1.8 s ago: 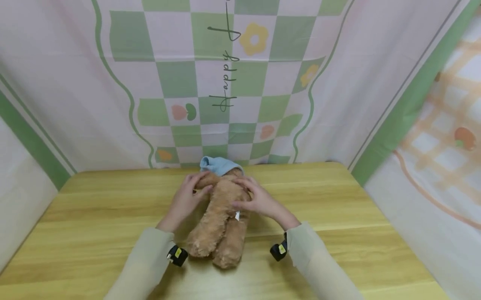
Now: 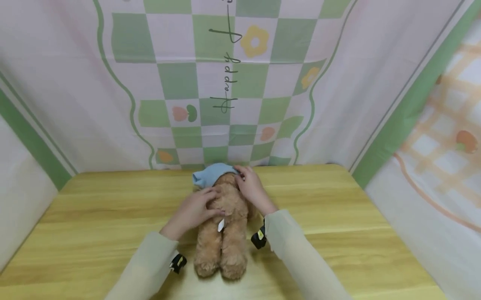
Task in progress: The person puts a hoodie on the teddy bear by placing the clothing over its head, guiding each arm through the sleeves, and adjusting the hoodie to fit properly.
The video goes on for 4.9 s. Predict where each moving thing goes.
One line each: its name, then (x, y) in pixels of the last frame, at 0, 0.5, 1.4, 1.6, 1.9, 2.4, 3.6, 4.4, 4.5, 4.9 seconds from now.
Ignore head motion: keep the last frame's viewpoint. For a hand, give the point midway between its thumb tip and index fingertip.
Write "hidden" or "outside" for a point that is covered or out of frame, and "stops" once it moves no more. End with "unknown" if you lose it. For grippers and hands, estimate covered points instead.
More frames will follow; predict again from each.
light blue hoodie: (213, 173) (216, 174) (216, 179) (216, 180) (219, 180) (221, 184) (227, 188) (223, 196) (226, 197) (229, 200)
left hand: (234, 203) (229, 196) (230, 198) (229, 198) (229, 190) (230, 195) (234, 196) (232, 198) (234, 199) (237, 204)
right hand: (244, 171) (238, 182) (236, 176) (235, 180) (236, 187) (239, 188) (242, 184) (241, 193) (241, 183) (229, 184)

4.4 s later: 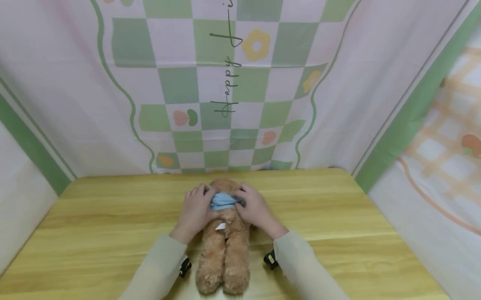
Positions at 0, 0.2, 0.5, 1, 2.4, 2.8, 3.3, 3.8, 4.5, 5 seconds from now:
brown teddy bear: (225, 222) (225, 222) (227, 223) (236, 224) (222, 212) (220, 209) (218, 208) (219, 208) (222, 205) (227, 207)
light blue hoodie: (224, 201) (226, 201) (230, 204) (240, 211) (226, 191) (223, 185) (222, 183) (220, 187) (222, 186) (228, 193)
left hand: (233, 203) (235, 204) (238, 209) (239, 216) (232, 206) (228, 201) (220, 196) (219, 201) (225, 200) (234, 207)
right hand: (242, 197) (242, 187) (230, 188) unknown

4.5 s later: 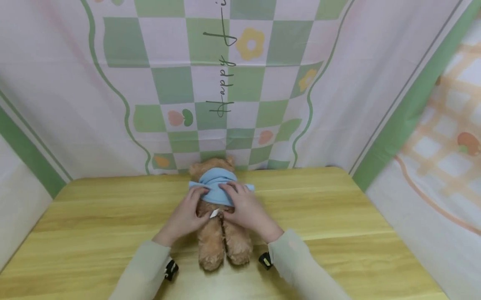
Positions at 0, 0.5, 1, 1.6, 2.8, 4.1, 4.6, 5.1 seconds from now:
brown teddy bear: (219, 206) (224, 208) (230, 211) (230, 216) (221, 209) (224, 210) (225, 211) (216, 212)
light blue hoodie: (218, 187) (225, 194) (233, 195) (237, 204) (223, 196) (226, 199) (228, 194) (220, 196)
left hand: (222, 201) (230, 207) (236, 207) (230, 204) (205, 208) (219, 210) (223, 212) (213, 208)
right hand: (232, 198) (242, 205) (251, 176) (244, 178) (253, 189) (238, 173) (246, 165) (246, 188)

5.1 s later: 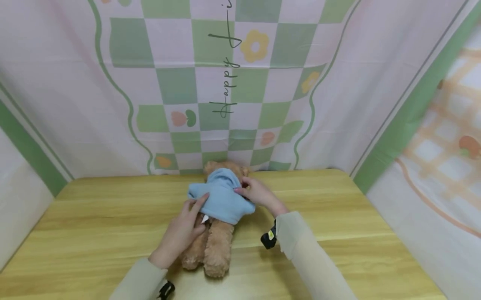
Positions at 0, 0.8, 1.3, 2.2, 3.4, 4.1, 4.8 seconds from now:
brown teddy bear: (219, 212) (210, 208) stops
light blue hoodie: (222, 196) (214, 188) stops
left hand: (216, 208) (209, 194) (228, 195) (229, 204) (226, 192) (236, 192) (235, 193)

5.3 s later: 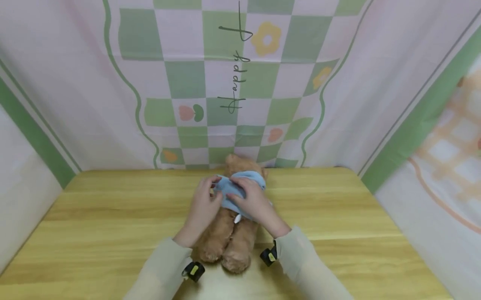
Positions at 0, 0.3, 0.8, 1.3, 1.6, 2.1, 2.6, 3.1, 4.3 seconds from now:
brown teddy bear: (235, 209) (240, 211) (242, 213) (241, 213) (241, 214) (240, 214) (240, 215) (241, 216) (244, 214)
light blue hoodie: (239, 193) (241, 198) (244, 198) (245, 199) (244, 200) (244, 200) (244, 200) (245, 200) (248, 196)
left hand: (231, 184) (232, 186) (237, 195) (232, 201) (234, 203) (233, 202) (233, 203) (234, 213) (229, 200)
right hand: (238, 185) (245, 192) (244, 193) (243, 200) (241, 203) (240, 205) (241, 205) (242, 202) (241, 197)

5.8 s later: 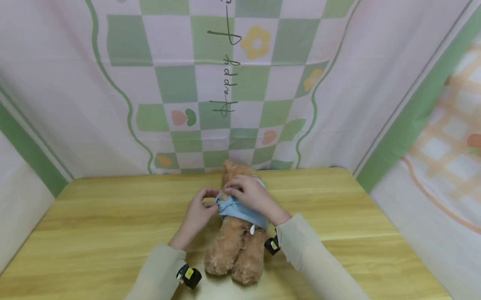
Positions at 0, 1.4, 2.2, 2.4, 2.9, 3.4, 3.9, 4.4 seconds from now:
brown teddy bear: (240, 219) (237, 220) (223, 214) (222, 214) (223, 217) (225, 219) (220, 219) (218, 218)
light blue hoodie: (242, 206) (237, 200) (226, 197) (226, 196) (227, 201) (230, 202) (223, 204) (221, 202)
left hand: (229, 198) (215, 195) (228, 192) (237, 197) (236, 197) (233, 192) (226, 191) (222, 193)
right hand: (234, 190) (234, 200) (252, 207) (250, 193) (242, 182) (240, 182) (238, 194) (252, 198)

